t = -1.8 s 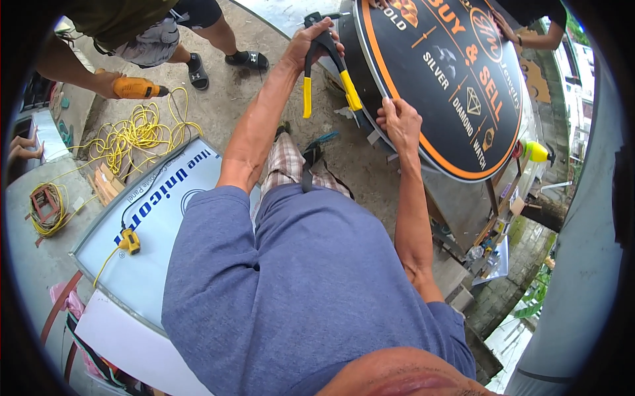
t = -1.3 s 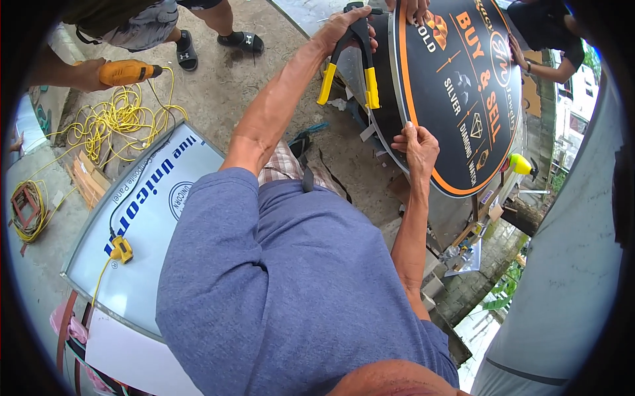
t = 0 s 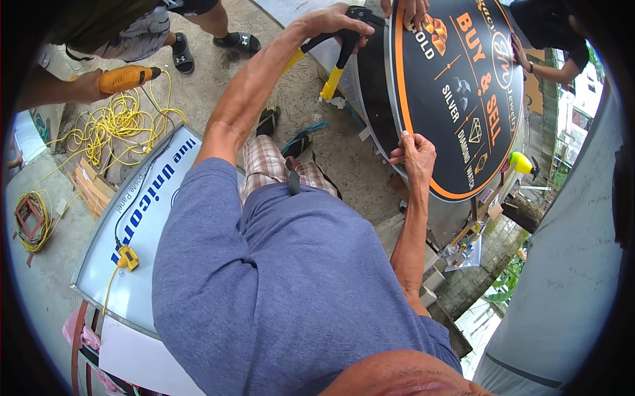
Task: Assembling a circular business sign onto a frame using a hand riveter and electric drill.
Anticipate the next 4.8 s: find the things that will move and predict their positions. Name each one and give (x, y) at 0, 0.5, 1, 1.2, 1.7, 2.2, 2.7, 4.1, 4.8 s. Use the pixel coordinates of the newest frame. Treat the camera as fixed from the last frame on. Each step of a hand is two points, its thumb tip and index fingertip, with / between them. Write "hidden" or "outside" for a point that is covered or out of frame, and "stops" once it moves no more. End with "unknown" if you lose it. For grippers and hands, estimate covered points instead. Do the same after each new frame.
black hand riveter with yellow grips: (342, 42) (349, 52) (350, 54) (353, 56) (347, 56) (346, 51) (347, 49) (343, 43) (349, 51)
left hand: (373, 35)/(369, 36) (369, 31)/(371, 35) (366, 26)/(373, 40) (357, 46)/(376, 68) (367, 49)/(360, 65) (352, 54)/(367, 53) (345, 59)/(365, 52) (321, 54)/(341, 48) (351, 40)/(365, 55)
right hand: (407, 132)/(400, 144) (312, 119)/(369, 95) (313, 105)/(375, 89) (316, 104)/(377, 90) (329, 103)/(356, 88) (361, 98)/(366, 93) (358, 97)/(363, 94) (361, 94)/(367, 89) (302, 102)/(366, 88)

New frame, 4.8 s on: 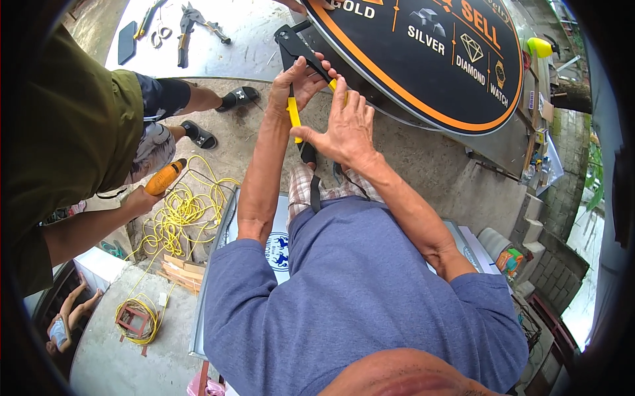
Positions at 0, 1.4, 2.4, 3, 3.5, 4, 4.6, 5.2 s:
black hand riveter with yellow grips: (303, 65) (304, 100) (521, 157) (534, 147) (549, 153) (534, 157) (527, 186) (534, 176)
small silver blind rivet: hidden hidden hidden hidden (509, 116) (524, 133) (546, 163) (547, 155)
left hand: (296, 56)/(319, 57) (317, 85)/(316, 98) (517, 154)/(511, 150) (531, 144)/(526, 141) (539, 151)/(529, 138) (525, 138)/(519, 135) (517, 158)/(518, 162) (522, 153)/(523, 155)
right hand: (297, 131)/(342, 82) (337, 148)/(338, 114) (506, 163)/(506, 156) (510, 145)/(506, 138) (503, 114)/(504, 112) (504, 126)/(504, 126) (545, 156)/(543, 152) (546, 147)/(544, 142)

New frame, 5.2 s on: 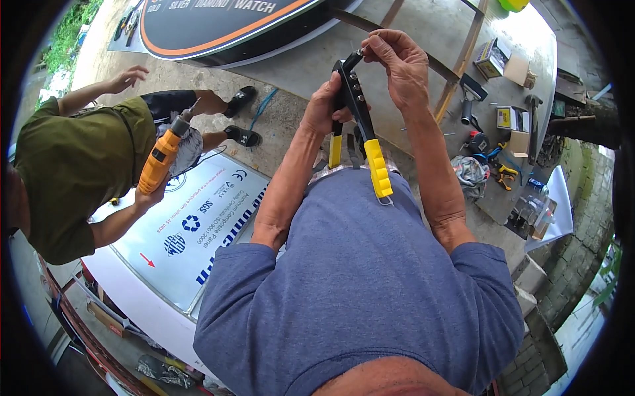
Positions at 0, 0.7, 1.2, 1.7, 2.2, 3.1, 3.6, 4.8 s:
black hand riveter with yellow grips: (357, 114) (372, 90) (363, 88) stops
left hand: (328, 72)/(358, 85) (351, 72)/(361, 84) (356, 70)/(349, 89) (221, 50)/(213, 60) (194, 55)/(190, 64) (212, 46)/(217, 52) (236, 38)/(244, 42) (251, 30)/(265, 35)
right hand: (376, 41)/(373, 35) (387, 7)/(382, 7) outside outside outside outside outside outside

